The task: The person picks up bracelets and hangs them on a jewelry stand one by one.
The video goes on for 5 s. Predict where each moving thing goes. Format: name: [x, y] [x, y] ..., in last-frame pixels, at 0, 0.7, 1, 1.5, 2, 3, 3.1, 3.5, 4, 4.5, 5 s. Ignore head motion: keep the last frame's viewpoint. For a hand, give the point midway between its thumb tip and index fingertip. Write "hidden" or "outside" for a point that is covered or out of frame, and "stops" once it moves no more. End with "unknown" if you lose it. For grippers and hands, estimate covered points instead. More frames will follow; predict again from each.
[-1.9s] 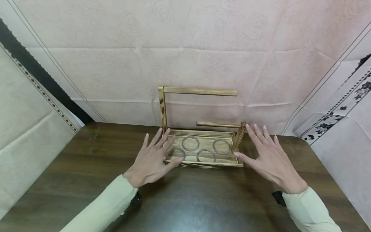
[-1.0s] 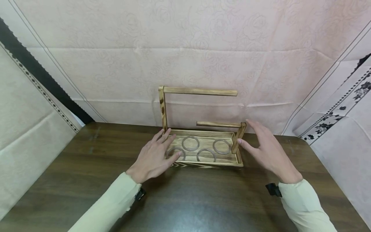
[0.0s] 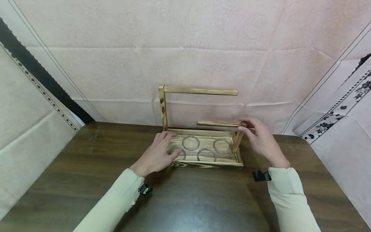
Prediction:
left hand: [178, 142] [184, 142] [186, 142] [189, 144] [191, 143] [197, 142] [198, 141] [201, 142] [205, 143] [210, 142] [215, 144]

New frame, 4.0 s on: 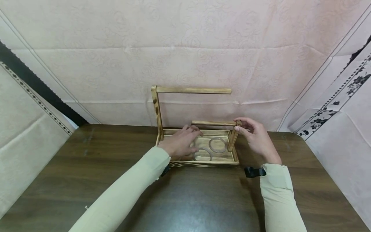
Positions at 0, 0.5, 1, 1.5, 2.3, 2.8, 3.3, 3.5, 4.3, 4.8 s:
left hand: [200, 143] [205, 142] [210, 143] [216, 143] [220, 146] [224, 145] [226, 146] [226, 145] [223, 148] [223, 148]

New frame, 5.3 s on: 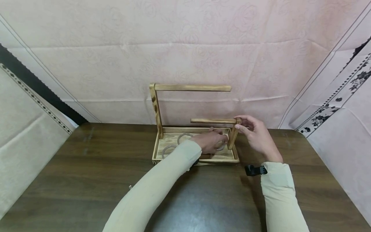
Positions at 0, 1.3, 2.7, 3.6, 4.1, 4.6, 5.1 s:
translucent grey-purple bangle: [219, 143] [216, 143] [215, 144] [212, 144] [210, 143] [209, 142] [205, 141]
left hand: [221, 148] [220, 147] [219, 147] [216, 147] [214, 146] [212, 144] [209, 144]

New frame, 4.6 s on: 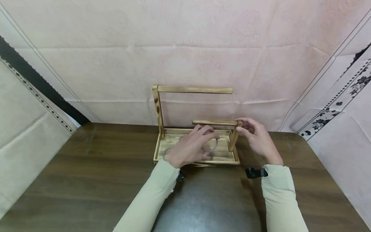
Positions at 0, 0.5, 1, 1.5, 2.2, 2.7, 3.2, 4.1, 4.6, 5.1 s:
translucent grey-purple bangle: [210, 143] [206, 142] [202, 141] [199, 140] [194, 138] [192, 135] [194, 131] [197, 130] stops
left hand: [213, 146] [210, 146] [206, 146] [202, 146] [196, 141] [194, 137] [195, 134] [198, 132] stops

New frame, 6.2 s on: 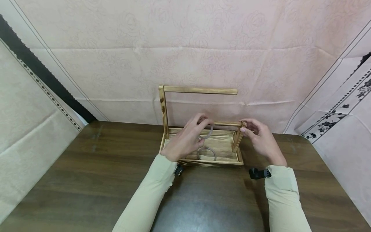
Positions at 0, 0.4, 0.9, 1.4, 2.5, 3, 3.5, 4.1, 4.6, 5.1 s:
translucent grey-purple bangle: [207, 131] [208, 130] [211, 131] [211, 130] [213, 131] [213, 130] [216, 130] [219, 130] [221, 131] [225, 130]
left hand: [208, 131] [209, 131] [211, 131] [211, 131] [214, 131] [215, 131] [217, 131] [221, 131] [223, 132] [226, 132]

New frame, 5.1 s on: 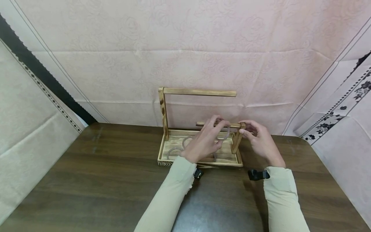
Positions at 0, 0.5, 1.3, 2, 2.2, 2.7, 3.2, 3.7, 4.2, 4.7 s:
left hand: [225, 134] [228, 133] [231, 134] [231, 133] [230, 133] [232, 132] [233, 134] [229, 142] [223, 147] [218, 147]

